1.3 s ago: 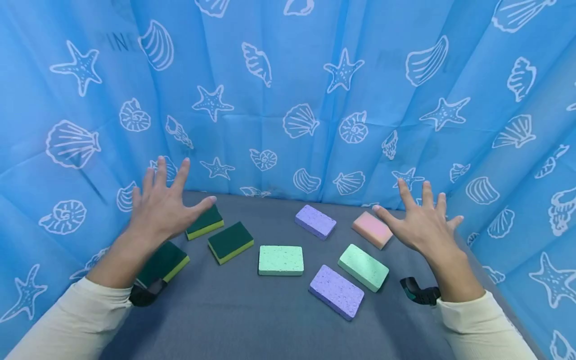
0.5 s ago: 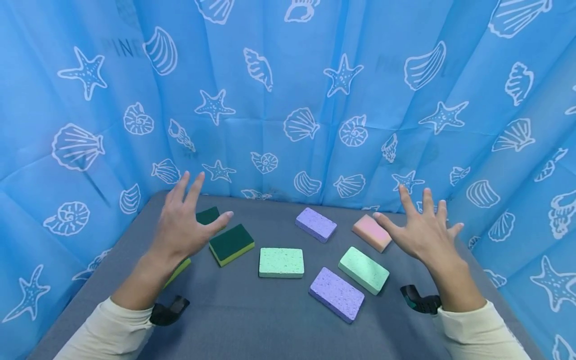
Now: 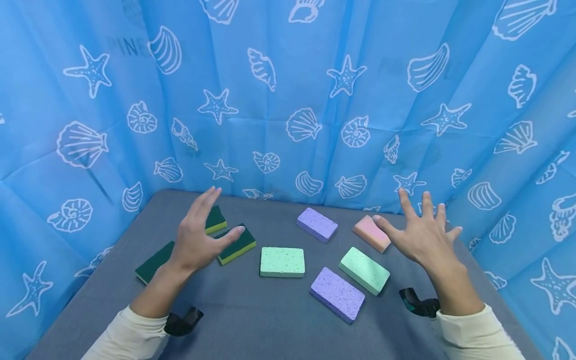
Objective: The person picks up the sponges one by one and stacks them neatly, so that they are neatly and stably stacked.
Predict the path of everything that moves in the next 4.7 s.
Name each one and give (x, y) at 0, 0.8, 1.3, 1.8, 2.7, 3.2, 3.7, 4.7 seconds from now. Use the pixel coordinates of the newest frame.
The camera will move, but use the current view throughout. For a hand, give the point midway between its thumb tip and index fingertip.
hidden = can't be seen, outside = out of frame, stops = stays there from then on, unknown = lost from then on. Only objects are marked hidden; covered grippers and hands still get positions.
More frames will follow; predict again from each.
left hand: (236, 210) (265, 236) (268, 243) (269, 248) (272, 257) (271, 258) unknown

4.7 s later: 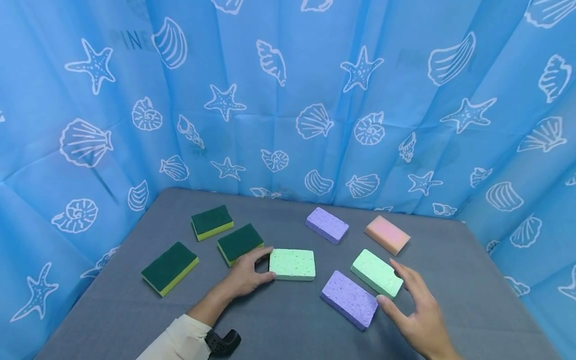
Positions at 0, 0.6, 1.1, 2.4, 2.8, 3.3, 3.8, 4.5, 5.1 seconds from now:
purple sponge: (349, 299) (349, 299) (349, 297) (350, 284) (347, 271) (338, 258) (321, 249) (305, 247) (297, 251)
right hand: (389, 276) (365, 293) (359, 299) (368, 292) (366, 280) (358, 265) (340, 255) (323, 249) (314, 253)

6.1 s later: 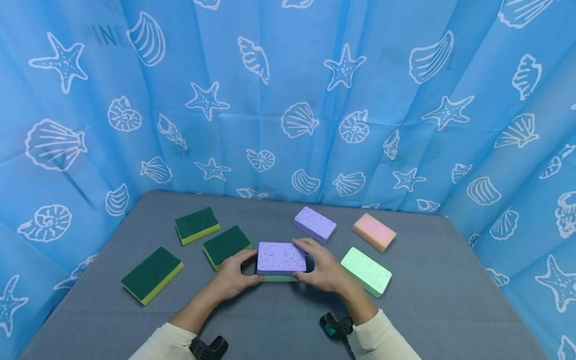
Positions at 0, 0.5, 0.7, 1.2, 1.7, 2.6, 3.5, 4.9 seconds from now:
left hand: (267, 264) (266, 264) (266, 265) (266, 263) (272, 252) stops
right hand: (298, 257) (297, 258) (297, 258) (297, 259) (297, 259) (297, 258) (339, 241) (377, 261)

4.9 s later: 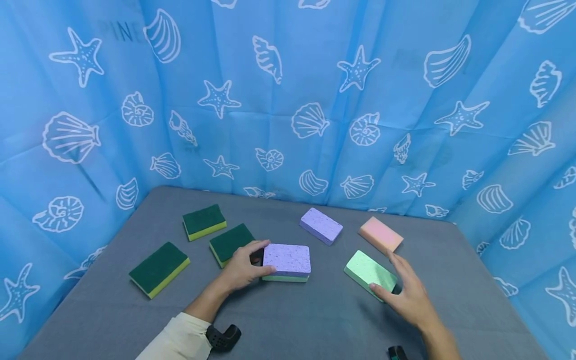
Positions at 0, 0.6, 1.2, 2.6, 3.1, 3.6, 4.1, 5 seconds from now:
light green sponge: (371, 274) (371, 272) (370, 273) (367, 265) (367, 262) (367, 260) (351, 253) (327, 246)
right hand: (384, 265) (383, 275) (382, 278) (382, 271) (382, 268) (379, 264) (363, 256) (341, 250)

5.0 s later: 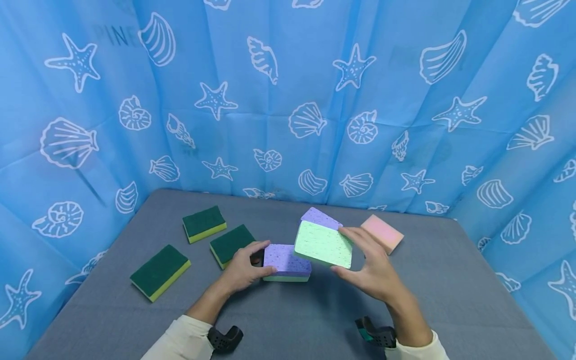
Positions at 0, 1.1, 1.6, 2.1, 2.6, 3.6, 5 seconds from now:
light green sponge: (323, 245) (301, 243) (296, 246) (293, 248) (290, 252) stops
right hand: (340, 249) (316, 245) (310, 246) (308, 249) (305, 252) (304, 252) (336, 227)

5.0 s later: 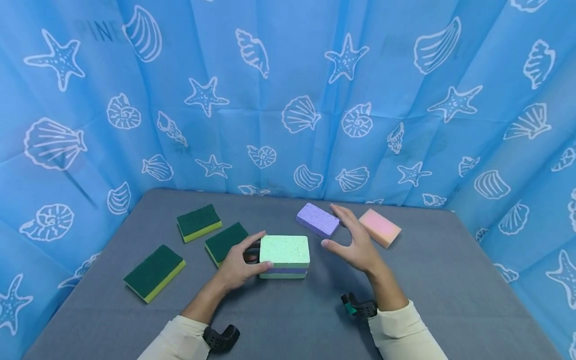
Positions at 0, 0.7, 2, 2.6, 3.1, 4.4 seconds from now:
purple sponge: (318, 219) (318, 219) (318, 219) (321, 219) (323, 211) (313, 208)
right hand: (332, 223) (343, 211) (336, 225) (341, 224) (344, 217) (337, 213)

